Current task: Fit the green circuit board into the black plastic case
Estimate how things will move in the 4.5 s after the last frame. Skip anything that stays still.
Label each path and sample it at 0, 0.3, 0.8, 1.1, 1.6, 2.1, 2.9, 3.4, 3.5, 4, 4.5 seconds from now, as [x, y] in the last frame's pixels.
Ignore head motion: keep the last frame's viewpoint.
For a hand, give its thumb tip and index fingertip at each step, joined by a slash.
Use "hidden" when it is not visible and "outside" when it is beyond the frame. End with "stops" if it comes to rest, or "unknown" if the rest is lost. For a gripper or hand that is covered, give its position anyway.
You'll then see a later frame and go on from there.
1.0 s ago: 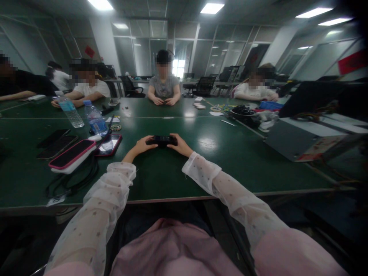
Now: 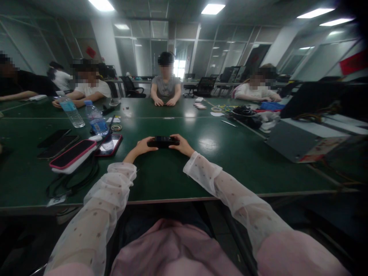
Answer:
black plastic case: [163, 141] [165, 140] [174, 132] [189, 128] [194, 133] [193, 133] [169, 136] [168, 138] [167, 139] [166, 140] [164, 140]
right hand: [170, 147]/[170, 137] [170, 146]/[172, 136] [176, 138]/[181, 130] [188, 133]/[196, 127] [193, 137]/[201, 131] [193, 134]/[206, 127] [173, 141]/[175, 132] [171, 144]/[173, 134] stops

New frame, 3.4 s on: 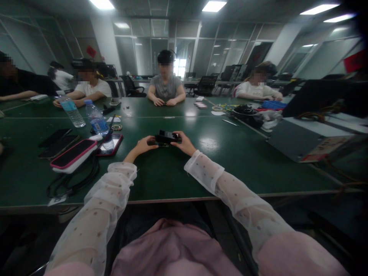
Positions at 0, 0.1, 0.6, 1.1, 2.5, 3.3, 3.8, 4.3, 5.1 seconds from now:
black plastic case: [168, 137] [167, 138] [166, 139] [164, 139] [163, 141] [168, 136] [192, 128] [196, 132] [195, 132]
right hand: [171, 143]/[173, 133] [171, 144]/[172, 134] [171, 144]/[172, 135] [170, 145]/[171, 135] [169, 147]/[169, 136] [172, 142]/[175, 133] [193, 134]/[199, 126] [194, 136]/[206, 129] [195, 136]/[202, 131]

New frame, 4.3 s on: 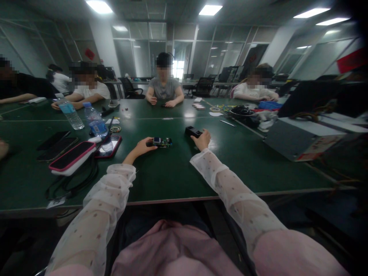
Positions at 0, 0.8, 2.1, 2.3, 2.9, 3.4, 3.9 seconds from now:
black plastic case: [194, 133] [193, 133] [163, 140] [164, 140] [162, 142] stops
right hand: [192, 137]/[203, 129] [193, 137]/[200, 131] [169, 145]/[169, 135] [169, 145]/[170, 135] [169, 148]/[168, 138] stops

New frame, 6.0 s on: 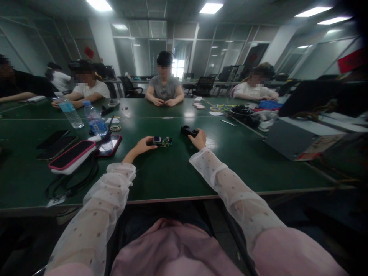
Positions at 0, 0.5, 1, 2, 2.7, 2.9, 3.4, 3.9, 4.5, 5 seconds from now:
black plastic case: [190, 132] [190, 132] [190, 132] [166, 136] [167, 135] [166, 137] [163, 141] stops
right hand: [190, 136]/[197, 130] [190, 135]/[198, 129] [190, 136]/[196, 130] [170, 141]/[172, 132] [170, 140]/[172, 131] [170, 141]/[171, 132] [169, 147]/[169, 137] [169, 148]/[169, 136] [168, 148]/[169, 134] [169, 148]/[168, 137]

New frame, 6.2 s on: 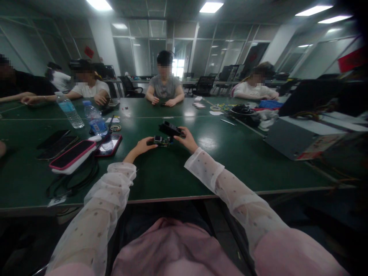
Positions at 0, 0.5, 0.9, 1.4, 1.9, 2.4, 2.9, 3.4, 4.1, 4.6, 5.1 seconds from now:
black plastic case: [172, 130] [198, 127] [194, 131] [192, 132] [192, 131] [171, 133] [166, 135] [161, 140] stops
right hand: [175, 137]/[178, 129] [197, 133]/[205, 128] [193, 135]/[201, 130] [192, 135]/[200, 129] [193, 136]/[198, 129] [174, 138]/[177, 130] [170, 141]/[172, 131] [169, 146]/[168, 137] stops

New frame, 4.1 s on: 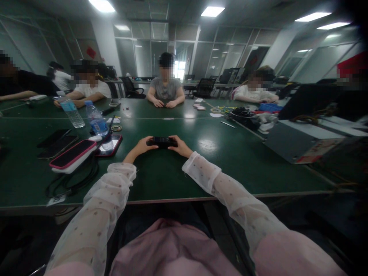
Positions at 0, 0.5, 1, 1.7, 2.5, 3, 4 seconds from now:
black plastic case: [162, 141] [162, 142] [163, 142] [166, 140] [195, 130] [195, 134] [195, 133]
right hand: [169, 148]/[169, 138] [169, 149]/[170, 138] [170, 149]/[171, 138] [171, 146]/[173, 136] [194, 135]/[202, 130] [194, 139]/[203, 131] [193, 139]/[202, 132]

